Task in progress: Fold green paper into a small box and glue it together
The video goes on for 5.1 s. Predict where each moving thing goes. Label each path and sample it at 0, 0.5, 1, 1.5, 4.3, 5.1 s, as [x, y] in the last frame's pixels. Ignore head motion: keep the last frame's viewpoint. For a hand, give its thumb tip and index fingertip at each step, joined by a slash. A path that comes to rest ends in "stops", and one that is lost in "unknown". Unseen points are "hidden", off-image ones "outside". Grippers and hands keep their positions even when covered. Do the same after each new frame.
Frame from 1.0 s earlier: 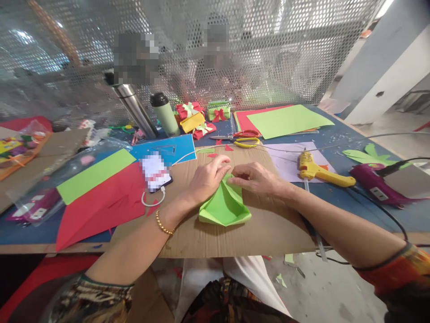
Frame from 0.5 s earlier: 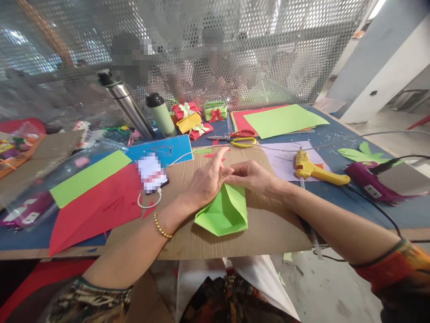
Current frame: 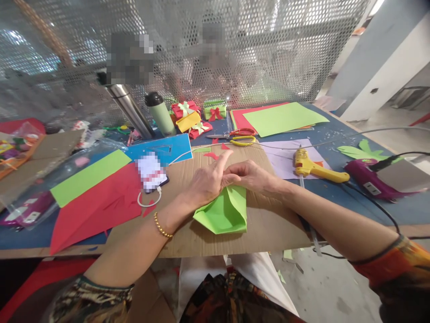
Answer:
folded green paper box: [223, 210] [228, 193] [225, 188] [229, 192] [221, 180] [219, 172]
left hand: [240, 172]/[230, 152] [214, 143]/[220, 153] [228, 171]/[221, 172] [233, 175]/[224, 178] [224, 162]/[220, 165] [216, 156]/[215, 158]
right hand: [220, 179]/[230, 187] [230, 167]/[234, 175] [230, 164]/[231, 169] [231, 161]/[234, 167] unknown

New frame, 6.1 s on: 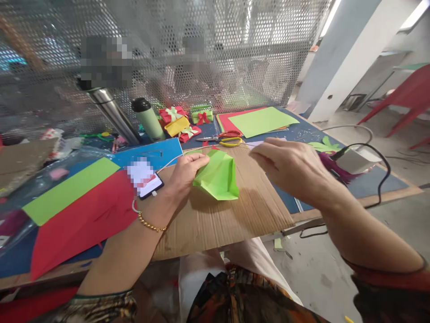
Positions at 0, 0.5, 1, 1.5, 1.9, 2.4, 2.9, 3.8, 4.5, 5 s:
folded green paper box: [218, 175] [217, 177] [223, 180] [223, 181] [224, 184] [224, 185] [224, 185] [221, 187] stops
left hand: [213, 159]/[210, 163] [212, 158]/[209, 160] [218, 162]/[214, 165] [220, 160]/[214, 164] [221, 162]/[216, 163] stops

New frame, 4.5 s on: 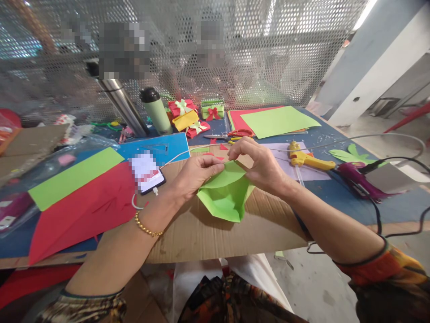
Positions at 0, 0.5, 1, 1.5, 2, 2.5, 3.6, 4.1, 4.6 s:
folded green paper box: [226, 191] [224, 189] [222, 190] [223, 193] [222, 194] [223, 193] [226, 196] [229, 209] [228, 179]
left hand: [234, 168]/[227, 168] [232, 166]/[224, 166] [232, 169]/[228, 164] [231, 171]/[228, 165] [232, 171]/[225, 167] [228, 166]/[222, 164] [232, 169]/[221, 172] [238, 177]/[220, 181] [220, 155]/[212, 160]
right hand: [232, 161]/[234, 164] [234, 158]/[229, 163] [232, 162]/[230, 167] [242, 171]/[235, 171] [238, 168]/[235, 174] [243, 158]/[232, 159] [226, 157]/[247, 169] [222, 170]/[248, 177] [232, 149]/[233, 159]

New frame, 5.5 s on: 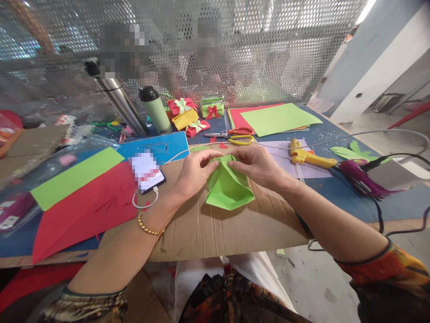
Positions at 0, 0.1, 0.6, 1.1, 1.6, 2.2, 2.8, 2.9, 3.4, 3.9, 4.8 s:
folded green paper box: [228, 185] [230, 186] [228, 186] [226, 188] [222, 182] [224, 188] [209, 200] [210, 190] [224, 153] [222, 160] [219, 155]
left hand: [221, 163]/[223, 159] [221, 165]/[222, 151] [217, 164]/[217, 160] [223, 161]/[224, 164] [221, 158]/[218, 162] [224, 161]/[221, 164] [229, 170]/[229, 154] [223, 156]/[223, 148] [225, 160]/[222, 160] [218, 154]/[215, 158] [230, 173]/[234, 179]
right hand: [225, 163]/[228, 167] [225, 164]/[224, 165] [225, 162]/[222, 152] [226, 163]/[220, 152] [231, 152]/[231, 157] [232, 153]/[229, 157] [230, 175]/[223, 177] [231, 168]/[223, 172] [235, 155]/[228, 155] [232, 152]/[236, 155] [226, 152]/[236, 161]

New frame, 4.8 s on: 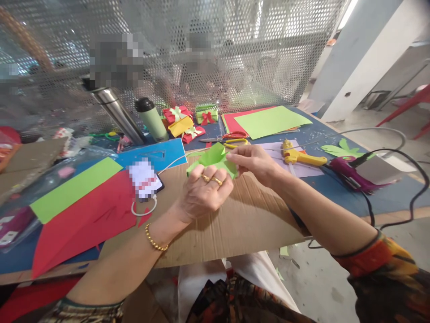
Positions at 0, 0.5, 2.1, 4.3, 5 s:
folded green paper box: [214, 160] [209, 180] [219, 190] [213, 181] [213, 184]
yellow hot glue gun: [296, 156] [296, 156] [296, 156] [264, 143] [262, 148]
left hand: [225, 176]/[230, 182] [197, 143]/[203, 148] [224, 172]/[216, 172] [214, 162]/[219, 162] [218, 167]/[221, 163]
right hand: [220, 157]/[231, 165] [221, 171]/[227, 170] [303, 141]/[307, 151] [263, 158]/[257, 165] [260, 163]/[262, 169]

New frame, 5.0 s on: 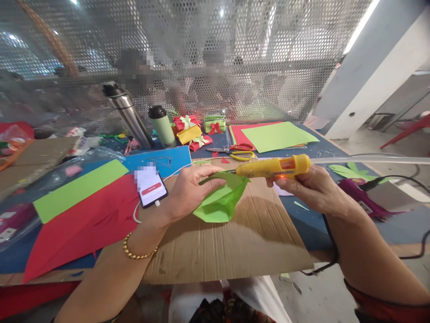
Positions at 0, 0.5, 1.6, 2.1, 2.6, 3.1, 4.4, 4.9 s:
folded green paper box: [221, 196] [220, 198] [221, 198] [219, 195] [214, 191] [208, 183] [217, 200] [227, 210]
yellow hot glue gun: [275, 167] hidden hidden [301, 156] [305, 144] [301, 177] [296, 189] [296, 189]
left hand: [227, 180]/[230, 176] [225, 180]/[229, 178] [223, 179]/[227, 176] [222, 174]/[223, 174] [219, 167]/[217, 168] [209, 160]/[203, 157] [218, 177]/[218, 169] [220, 193]/[226, 184]

